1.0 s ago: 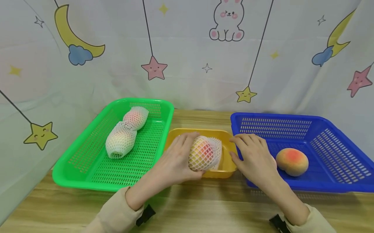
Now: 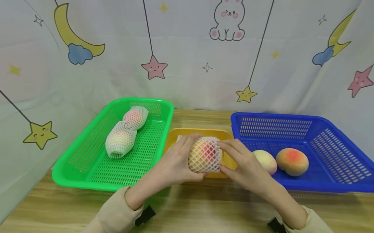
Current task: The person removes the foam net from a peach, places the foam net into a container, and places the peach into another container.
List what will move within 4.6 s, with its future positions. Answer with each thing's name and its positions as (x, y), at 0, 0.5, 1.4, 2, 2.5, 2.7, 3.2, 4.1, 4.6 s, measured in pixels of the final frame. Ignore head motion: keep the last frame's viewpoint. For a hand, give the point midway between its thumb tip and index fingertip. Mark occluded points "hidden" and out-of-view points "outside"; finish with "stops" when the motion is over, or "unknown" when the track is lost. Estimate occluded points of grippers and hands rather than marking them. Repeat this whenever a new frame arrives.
yellow-red peach: (203, 155) (204, 157) (206, 161) (207, 161) (209, 159) (210, 158) (212, 157) (213, 156) (216, 156)
left hand: (200, 154) (203, 155) (206, 159) (201, 160) (200, 158) (199, 156) (197, 152) stops
right hand: (213, 155) (212, 159) (212, 164) (213, 163) (215, 161) (215, 160) (217, 159) (218, 158) (219, 156)

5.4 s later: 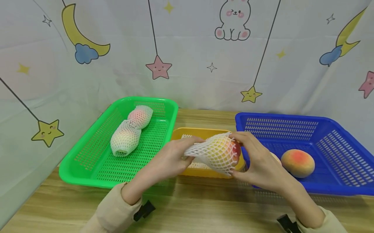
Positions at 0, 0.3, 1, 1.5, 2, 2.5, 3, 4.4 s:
yellow-red peach: (224, 153) (225, 152) (229, 148) (233, 146) (236, 144) (239, 143) (241, 143) (254, 140)
white foam net: (214, 153) (214, 152) (214, 149) (213, 148) (212, 146) (211, 144) (209, 143) (212, 135)
left hand: (197, 150) (196, 150) (193, 151) (192, 151) (191, 150) (190, 149) (188, 147) (192, 144)
right hand: (226, 154) (227, 154) (229, 150) (232, 148) (234, 145) (237, 143) (239, 143) (251, 142)

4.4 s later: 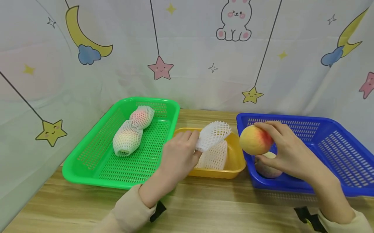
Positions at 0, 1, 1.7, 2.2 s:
yellow-red peach: (255, 140) (282, 147) (304, 150) (312, 149)
white foam net: (213, 135) (222, 143) (228, 143) (229, 145)
left hand: (193, 144) (207, 148) (215, 147) (227, 152)
right hand: (252, 142) (275, 146) (297, 149) (305, 148)

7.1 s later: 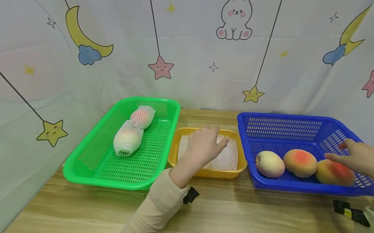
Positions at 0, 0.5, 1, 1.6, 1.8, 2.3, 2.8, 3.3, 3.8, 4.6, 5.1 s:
left hand: (218, 139) (218, 137) (217, 134) (214, 132) (212, 133) (198, 145) (177, 152) (162, 147) (150, 137) (138, 122) (132, 126)

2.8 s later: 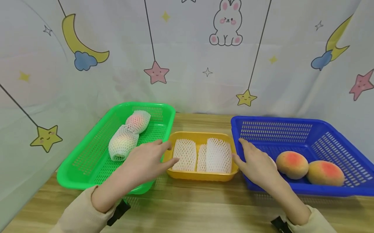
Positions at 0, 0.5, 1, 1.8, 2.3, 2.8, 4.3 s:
left hand: (171, 154) (156, 150) (144, 140) (133, 126) (127, 130) (127, 133) (128, 143)

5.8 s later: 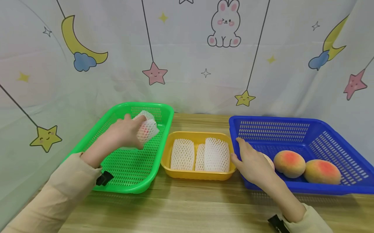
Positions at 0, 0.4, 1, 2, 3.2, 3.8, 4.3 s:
pale peach in foam net: (143, 133) (151, 131) (166, 132) (190, 143) (198, 153) (199, 155) (201, 158)
left hand: (140, 134) (149, 132) (159, 132) (182, 142) (190, 153) (192, 155) (194, 158)

